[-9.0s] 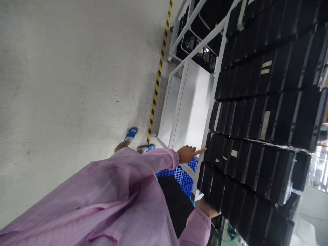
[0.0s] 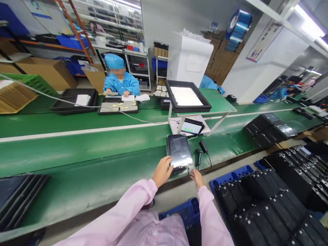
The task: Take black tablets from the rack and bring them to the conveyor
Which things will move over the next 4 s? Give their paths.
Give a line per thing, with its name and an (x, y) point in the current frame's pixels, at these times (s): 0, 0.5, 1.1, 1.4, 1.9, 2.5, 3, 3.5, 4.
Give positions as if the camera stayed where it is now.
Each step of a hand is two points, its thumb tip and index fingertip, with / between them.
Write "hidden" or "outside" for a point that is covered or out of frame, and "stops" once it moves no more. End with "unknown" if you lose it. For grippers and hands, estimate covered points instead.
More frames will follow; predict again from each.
stack of black tablets: (179, 153) (179, 150) (167, 153) (156, 159) (154, 162) (152, 161) stops
left hand: (173, 166)/(175, 161) (185, 155)/(184, 145) (168, 157)/(165, 145) (140, 161)/(140, 153) (133, 165)/(134, 163) (131, 168)/(130, 163) (135, 168)/(132, 163) stops

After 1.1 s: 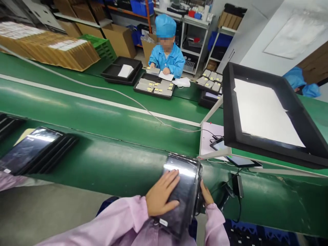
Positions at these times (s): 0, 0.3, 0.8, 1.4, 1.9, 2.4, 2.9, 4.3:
stack of black tablets: (178, 195) (163, 181) (160, 180) (159, 177) stops
left hand: (177, 202)/(181, 178) (141, 178)/(146, 164) (136, 171)/(141, 165) (132, 176)/(135, 166) (136, 178)/(136, 167) stops

